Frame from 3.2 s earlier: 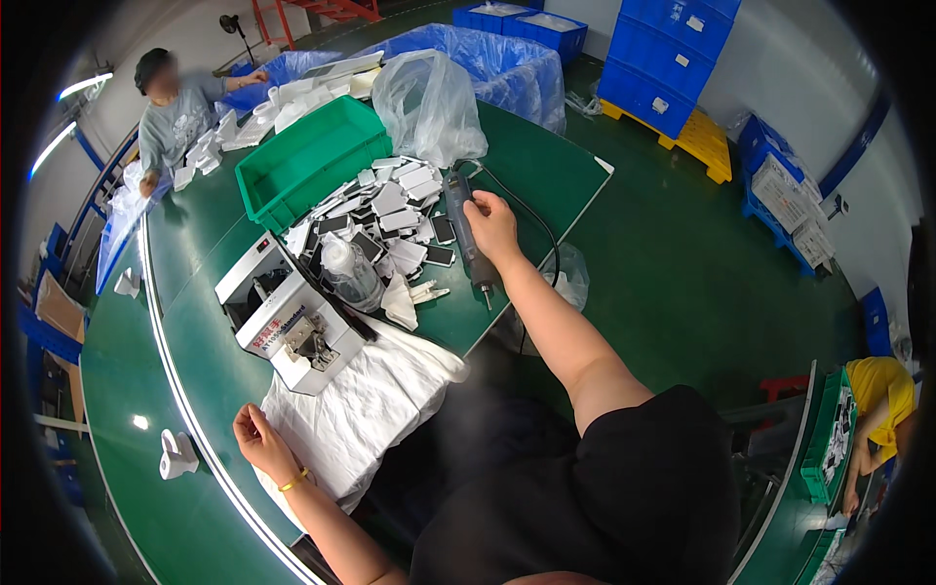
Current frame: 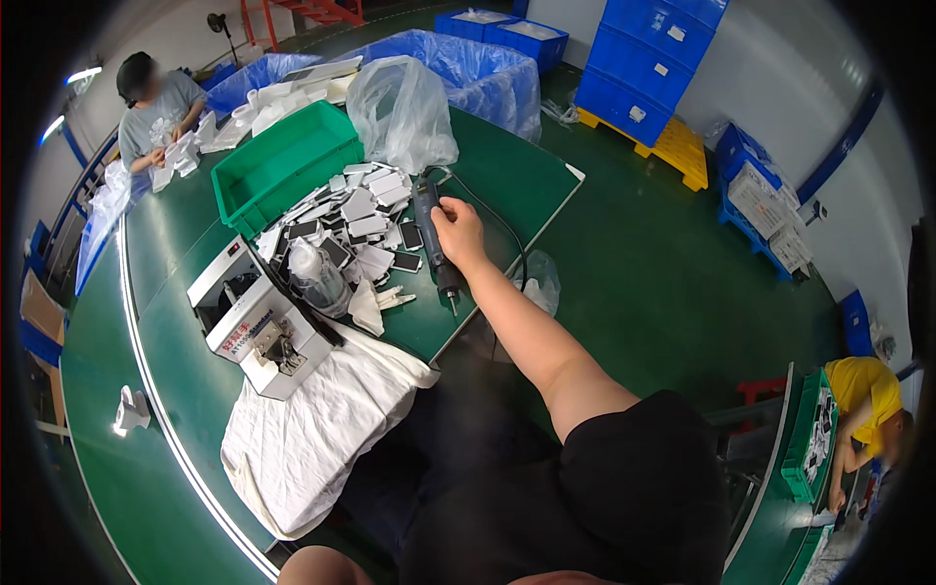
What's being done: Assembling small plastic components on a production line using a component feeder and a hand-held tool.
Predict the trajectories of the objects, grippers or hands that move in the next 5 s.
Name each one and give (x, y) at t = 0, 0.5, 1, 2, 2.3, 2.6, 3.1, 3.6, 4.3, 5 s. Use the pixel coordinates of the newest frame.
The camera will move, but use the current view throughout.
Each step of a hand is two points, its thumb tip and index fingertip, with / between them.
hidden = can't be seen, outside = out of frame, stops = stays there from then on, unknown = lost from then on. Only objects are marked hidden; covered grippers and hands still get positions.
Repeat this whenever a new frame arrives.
white plastic housing: hidden hidden hidden outside outside outside (271, 518) (356, 414) (346, 439) (349, 436)
right hand: (434, 209)/(442, 201) (433, 210)/(440, 203) (434, 209)/(442, 199) (450, 193)/(455, 185) (445, 193)/(452, 185) (438, 196)/(452, 188) (374, 344)/(361, 298) (351, 387)/(335, 358) (412, 253)/(410, 240) (371, 350)/(350, 318)

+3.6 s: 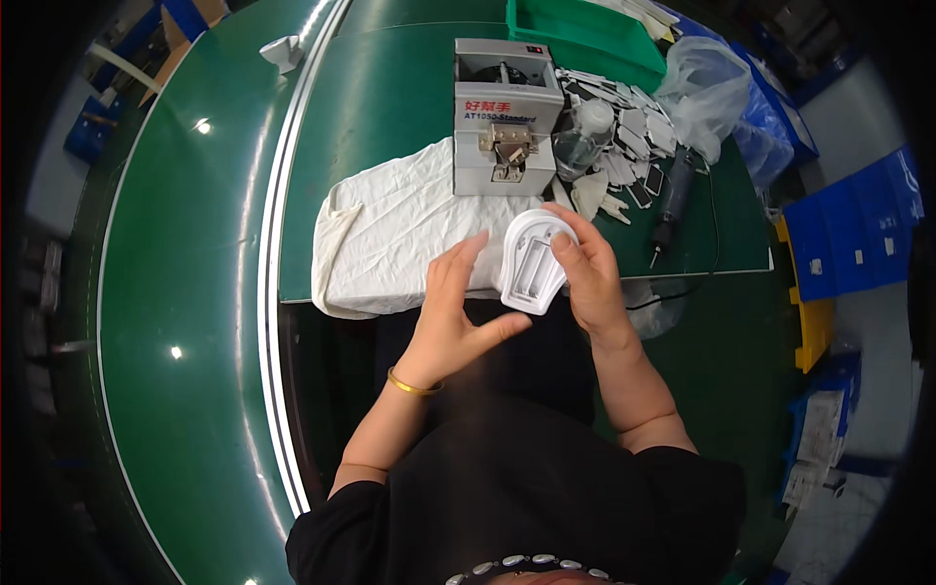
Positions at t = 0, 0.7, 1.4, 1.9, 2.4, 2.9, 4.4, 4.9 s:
white plastic housing: (534, 262) (499, 273) (501, 273) (498, 274) (504, 279) (505, 298) (509, 277) (513, 278)
white battery cover: hidden hidden (588, 224) (514, 278) (508, 289) (507, 318) (511, 287) (514, 286)
dark grey electric screwdriver: (674, 202) (674, 202) (674, 202) (674, 202) (674, 202) (674, 202) (603, 66) (565, 48)
left hand: (516, 316)/(481, 234) (513, 312)/(480, 226) (518, 318)/(478, 223) (516, 316)/(480, 224) (518, 323)/(489, 234) (504, 309)/(476, 243) (521, 315)/(522, 257) (522, 318)/(526, 262)
right hand: (555, 237)/(549, 204) (638, 192)/(643, 182) (587, 227)/(589, 189) (517, 270)/(517, 244) (515, 271)/(517, 226) (514, 301)/(511, 257) (549, 74)/(585, 30) (509, 62)/(541, 18)

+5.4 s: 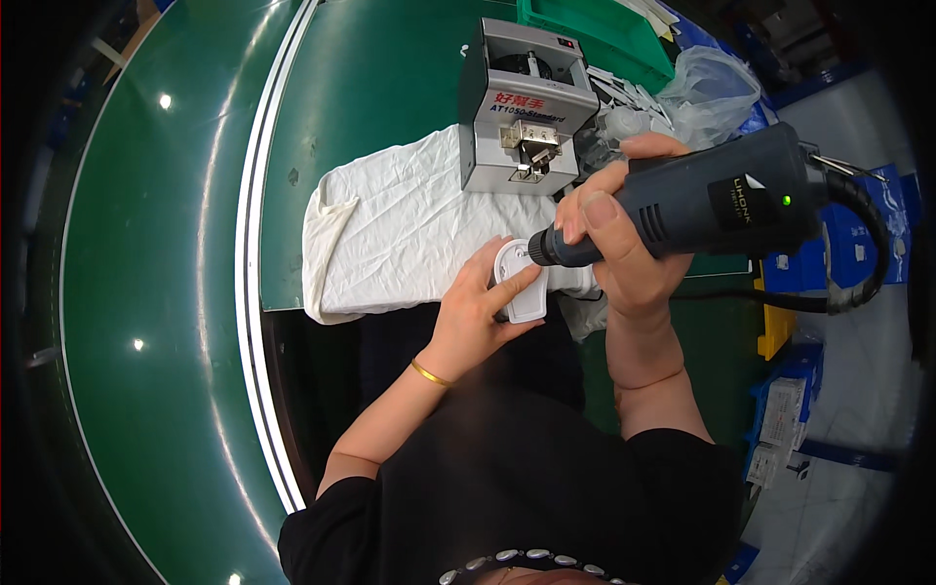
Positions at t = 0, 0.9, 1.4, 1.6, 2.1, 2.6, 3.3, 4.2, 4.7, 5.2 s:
white plastic housing: (519, 281) (520, 280) (524, 281) (526, 282) (513, 279) (199, 194) (180, 218) (178, 186) stops
dark grey electric screwdriver: (680, 202) (659, 197) (668, 187) (699, 184) (673, 202) (669, 204) stops
left hand: (529, 320)/(540, 267) (530, 321)/(540, 270) (528, 320)/(540, 267) (531, 321)/(543, 268) (474, 301)/(509, 293) (212, 218)/(186, 218) (205, 213)/(148, 220) (392, 183)/(370, 163) stops
right hand: (588, 200)/(626, 139) (569, 201)/(600, 150) (569, 198)/(594, 138) (682, 158)/(684, 134) (663, 175)/(664, 180) (663, 174)/(663, 176) (658, 171)/(658, 181) (660, 176)/(660, 175) (652, 182)/(661, 168) (663, 177)/(680, 171)

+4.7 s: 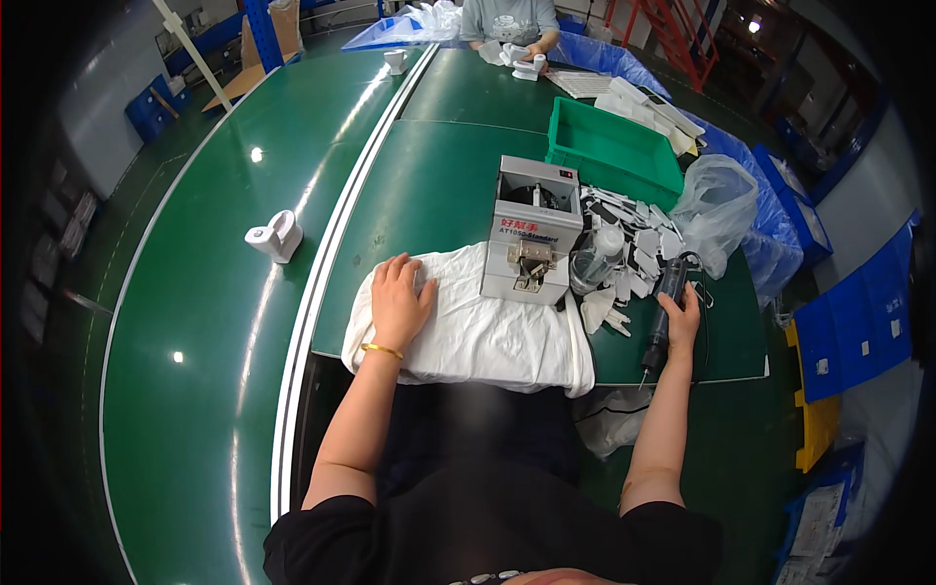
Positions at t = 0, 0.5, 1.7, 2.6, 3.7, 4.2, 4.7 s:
left hand: (430, 284)/(416, 266) (433, 281)/(420, 265) (437, 277)/(428, 271) (437, 242)/(428, 222) (440, 207)/(434, 197) stops
right hand: (661, 295)/(672, 281) (675, 290)/(694, 284) (688, 276)/(696, 274) (681, 294)/(689, 289) (685, 297)/(691, 293) unknown

